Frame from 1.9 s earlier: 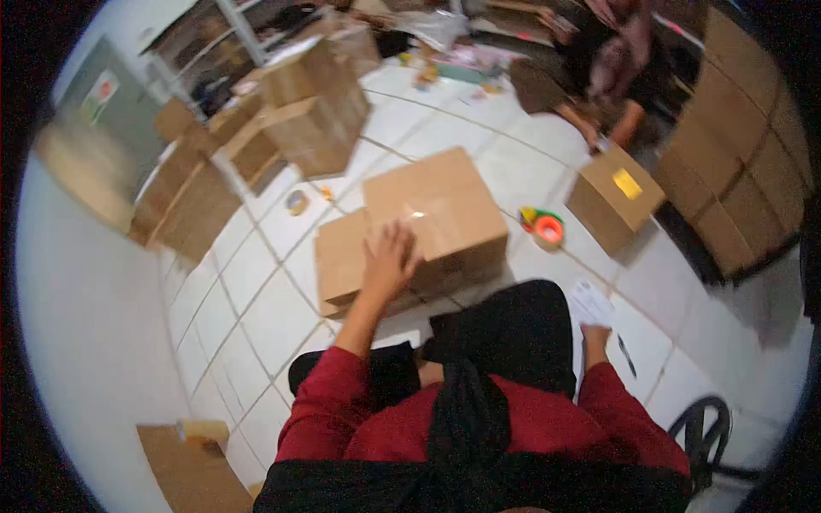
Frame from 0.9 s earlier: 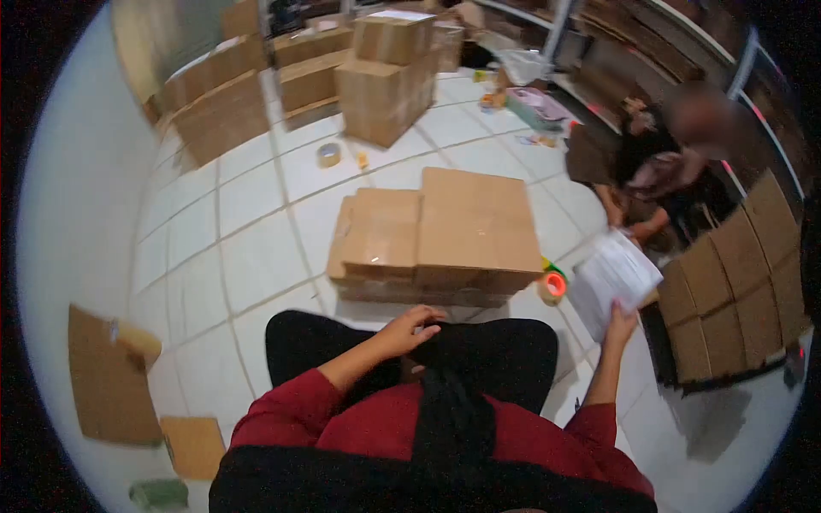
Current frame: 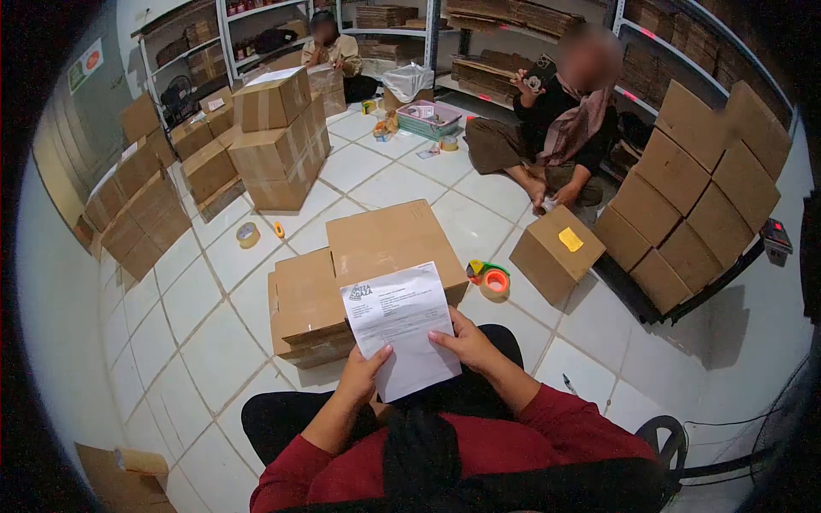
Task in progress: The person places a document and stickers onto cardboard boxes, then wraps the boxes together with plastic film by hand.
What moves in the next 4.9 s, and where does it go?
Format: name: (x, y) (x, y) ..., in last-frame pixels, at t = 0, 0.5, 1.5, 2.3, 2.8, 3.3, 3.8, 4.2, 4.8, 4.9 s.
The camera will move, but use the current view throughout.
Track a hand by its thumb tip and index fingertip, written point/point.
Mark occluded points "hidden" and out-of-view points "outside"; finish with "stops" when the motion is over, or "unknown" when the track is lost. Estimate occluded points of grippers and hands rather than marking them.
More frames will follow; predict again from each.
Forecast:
white printed document: (400, 331) (395, 331) (402, 319) (404, 238) (402, 239) (398, 240) (392, 241) (389, 240) (382, 242) (382, 243)
left hand: (390, 347)/(388, 332) (388, 348)/(389, 335) (377, 349)/(383, 337) (404, 384)/(399, 368) stops
right hand: (431, 334)/(428, 313) (426, 337)/(423, 319) (432, 313)/(431, 303) (412, 225)/(417, 213) (412, 229)/(419, 211) (408, 229)/(414, 215) (401, 232)/(407, 216) (398, 232)/(402, 222) (353, 248)/(366, 222) (355, 249)/(367, 223)

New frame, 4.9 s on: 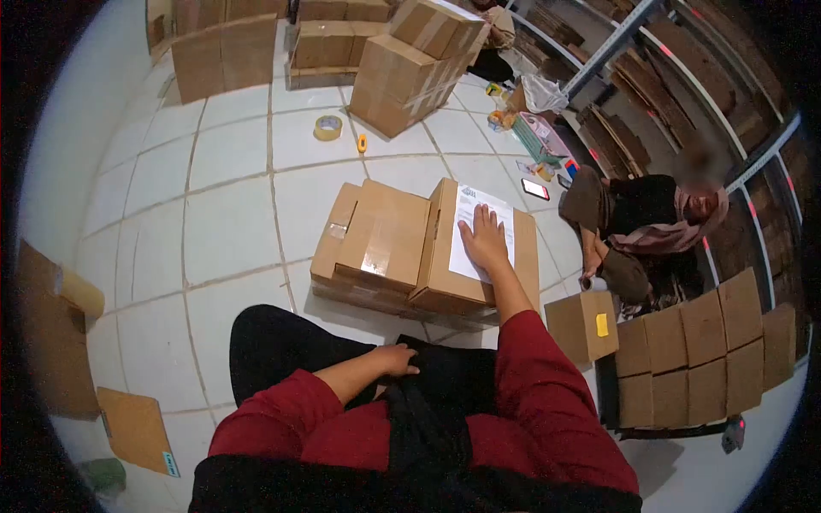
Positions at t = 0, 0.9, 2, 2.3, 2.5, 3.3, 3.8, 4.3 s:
left hand: (418, 374)/(415, 354) (403, 374)/(401, 354) (407, 375)/(405, 352) (407, 375)/(399, 352) (405, 373)/(396, 352) (407, 374)/(400, 354) (407, 373)/(404, 352) (406, 374)/(408, 353)
right hand: (462, 225)/(483, 209) (473, 263)/(500, 246) (442, 228)/(457, 202) (442, 253)/(459, 221) (460, 272)/(477, 237) (543, 189)/(555, 186) (524, 202)/(528, 197) (525, 202)/(528, 198)

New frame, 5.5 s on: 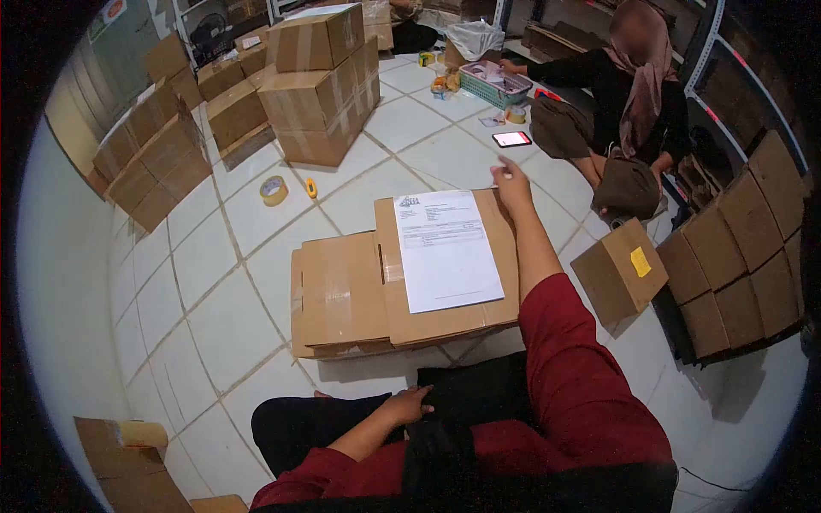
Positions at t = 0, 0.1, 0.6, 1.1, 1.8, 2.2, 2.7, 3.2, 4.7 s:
red and white fragile warning label: hidden hidden (521, 55) (521, 55) (586, 186) (485, 161) (518, 295) (518, 295) (471, 284)
right hand: (493, 168)/(502, 158) (509, 158)/(521, 151) (551, 162)/(562, 175) (564, 168)/(566, 183) (582, 182)/(575, 177) (518, 161)/(510, 144) (503, 160)/(524, 142) (520, 174)/(522, 172) (489, 295)/(496, 270)

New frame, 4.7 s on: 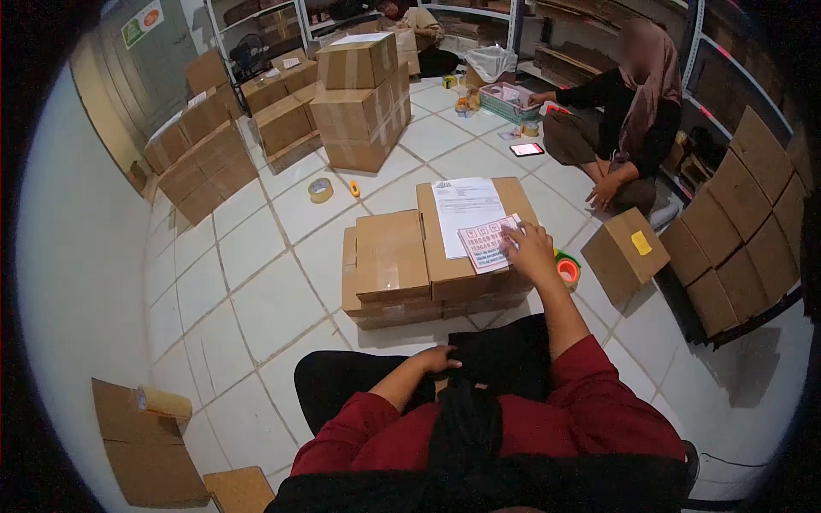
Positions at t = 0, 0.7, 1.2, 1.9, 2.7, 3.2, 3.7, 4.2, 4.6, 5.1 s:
small colourful lettered sticker: hidden (592, 131) (592, 131) (532, 226) (391, 286) (396, 270) (397, 258) (393, 248) stops
left hand: (463, 367)/(456, 347) (461, 365)/(454, 348) (461, 364)/(454, 345) (456, 323)/(465, 319) (389, 288)/(398, 286) (385, 281)/(395, 287) (378, 271)/(388, 276) (379, 266)/(388, 266) (378, 263)/(388, 264) (394, 295)/(403, 297)
right hand: (506, 245)/(510, 227) (572, 223)/(575, 218) (608, 210)/(592, 213) (543, 233)/(544, 216) (408, 298)/(412, 306) (406, 280)/(402, 285) (407, 270)/(400, 274) (407, 257)/(400, 262) (403, 254)/(396, 260) (405, 323)/(402, 324)

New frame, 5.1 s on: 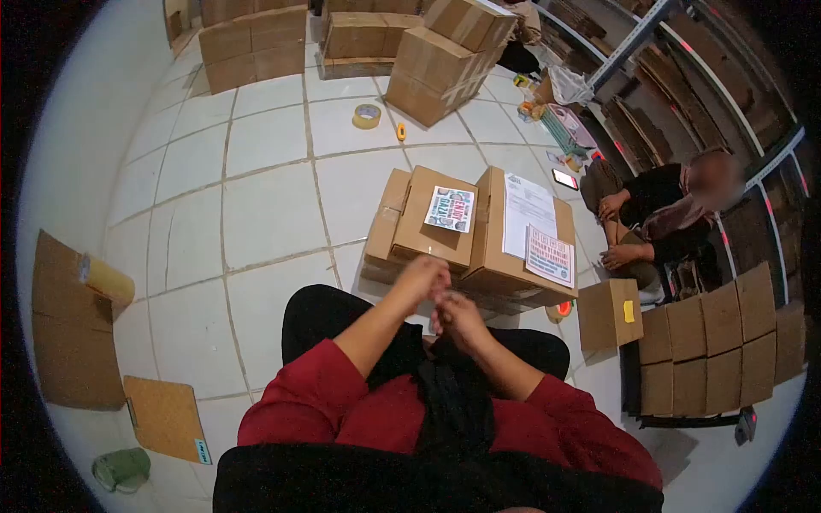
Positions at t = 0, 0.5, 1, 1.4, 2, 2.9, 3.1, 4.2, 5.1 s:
green and orange tape dispenser: (561, 309) (561, 309) (569, 299) (566, 313) (553, 338) (534, 369) (529, 370) (548, 369) (568, 384)
left hand: (441, 264)/(445, 268) (432, 340)/(426, 319) (421, 336)/(411, 318) (430, 337)/(413, 318) (439, 336)/(430, 319) (511, 354)/(513, 355) (500, 354)/(503, 355) (515, 341)/(510, 338) (546, 375)/(544, 370)
right hand: (442, 296)/(434, 296) (494, 342)/(484, 337) (556, 307)/(562, 298) (555, 333)/(558, 325) (557, 344)/(564, 338) (543, 381)/(554, 354) (539, 384)/(550, 356) (550, 381)/(547, 359) (578, 355)/(589, 354)

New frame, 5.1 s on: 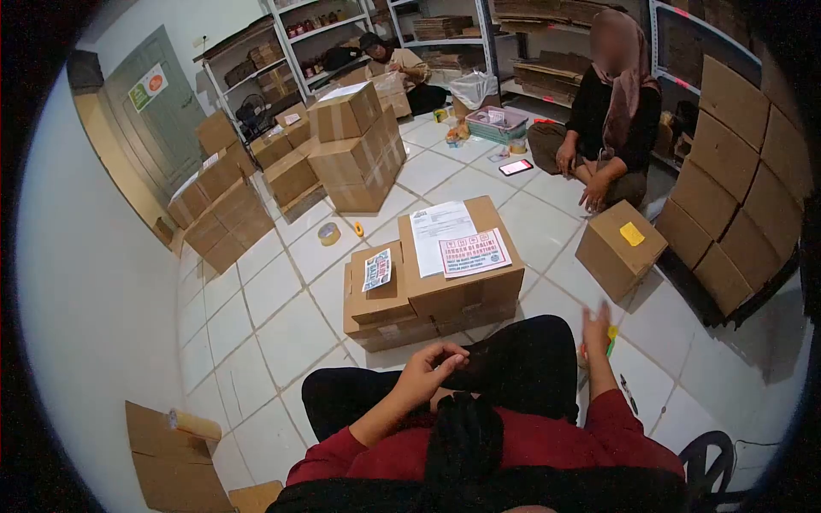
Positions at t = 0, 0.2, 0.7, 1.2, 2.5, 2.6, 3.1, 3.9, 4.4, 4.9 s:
red and white fragile warning label: (475, 253) (475, 253) (475, 253) (475, 253) (475, 253) (475, 253) (475, 253) (488, 278) (484, 300) (477, 248)
left hand: (461, 358)/(464, 354) (463, 357)/(469, 352) (419, 334)/(406, 308) (447, 350)/(448, 341) (430, 333)/(425, 331) (430, 332)/(426, 331) (473, 289)/(448, 259) (476, 277)/(484, 280) (471, 308)/(482, 289) (451, 269)/(457, 262)
right hand: (585, 314)/(598, 306) (495, 345)/(485, 329) (479, 327)/(478, 322) (455, 345)/(456, 339) (442, 338)/(436, 333) (441, 338)/(437, 332) (507, 293)/(513, 287) (487, 278)/(530, 236) (505, 287)/(498, 284) (500, 240)/(504, 227)

